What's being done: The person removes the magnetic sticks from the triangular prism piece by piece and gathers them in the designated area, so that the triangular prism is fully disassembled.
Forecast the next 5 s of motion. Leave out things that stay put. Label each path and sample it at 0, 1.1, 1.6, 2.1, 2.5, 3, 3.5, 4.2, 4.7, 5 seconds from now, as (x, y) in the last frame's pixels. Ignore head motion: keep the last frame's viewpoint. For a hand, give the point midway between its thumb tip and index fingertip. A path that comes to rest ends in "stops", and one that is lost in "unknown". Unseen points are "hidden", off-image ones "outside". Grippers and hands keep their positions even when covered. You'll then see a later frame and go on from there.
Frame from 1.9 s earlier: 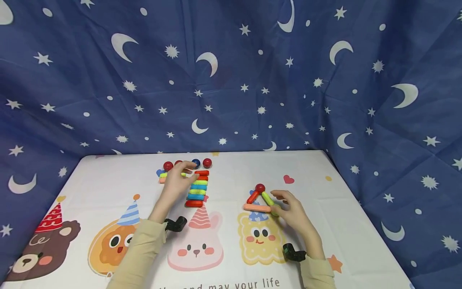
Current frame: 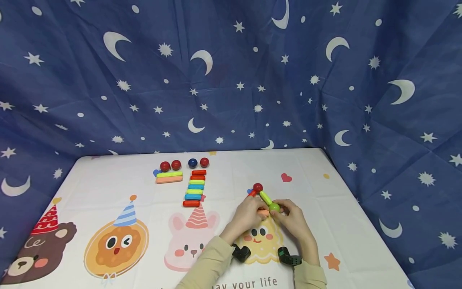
long peach magnetic stick: (261, 212) (180, 187) (174, 183) (172, 184) (171, 184) (166, 185) stops
green magnetic ball: (274, 208) (274, 208) (273, 208) (274, 208) (274, 208) (256, 212) (235, 206) (233, 207) (229, 211) (229, 214)
short lime magnetic stick: (265, 197) (265, 197) (265, 197) (265, 197) (265, 197) (257, 200) (243, 201) (241, 204) stops
short red magnetic stick: (252, 193) (252, 193) (252, 193) (252, 193) (252, 193) (246, 190) (244, 186) (244, 188) (241, 190) (240, 190)
red magnetic ball: (258, 188) (258, 188) (258, 188) (258, 188) (258, 188) (257, 188) (254, 191) (255, 194) stops
left hand: (265, 214) (185, 186) (177, 183) (174, 182) (177, 182) (230, 208) (237, 206) (236, 207) (233, 212) (231, 215)
right hand: (271, 208) (271, 207) (271, 207) (271, 207) (271, 207) (256, 207) (240, 204) stops

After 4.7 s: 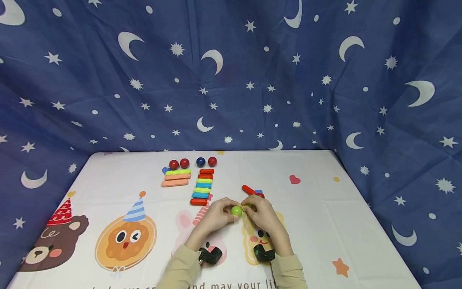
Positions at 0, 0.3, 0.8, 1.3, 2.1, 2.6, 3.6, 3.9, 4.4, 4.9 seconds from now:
green magnetic ball: (236, 211) (235, 214) (194, 188) (161, 162) stops
left hand: (239, 212) (238, 215) (197, 189) (163, 162) (163, 164) (159, 162) (238, 201) (245, 205) (246, 205) (242, 208)
right hand: (242, 207) (245, 208) (252, 198) (258, 193) (256, 194) (255, 194) (254, 199) stops

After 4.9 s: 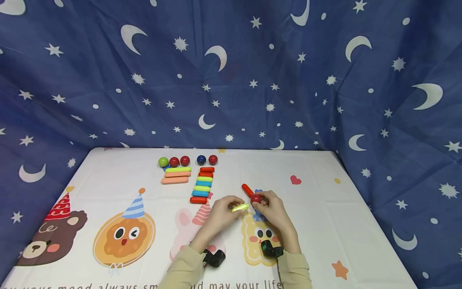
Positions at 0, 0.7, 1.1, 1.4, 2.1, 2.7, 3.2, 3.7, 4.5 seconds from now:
short lime magnetic stick: (240, 207) (199, 207) stops
short red magnetic stick: (248, 191) (248, 191) (247, 191) (248, 191) (246, 193) (238, 199) (234, 200) (234, 206) (198, 217)
red magnetic ball: (256, 199) (256, 199) (257, 199) (257, 199) (256, 200) (252, 204) (249, 200) (254, 197) (237, 172)
left hand: (243, 208) (202, 207) (198, 207) (195, 206) (228, 199) (242, 201) (241, 200) (240, 206) (199, 218)
right hand: (254, 199) (254, 199) (254, 199) (253, 199) (252, 200) (248, 203) (246, 201) (250, 197) (235, 172)

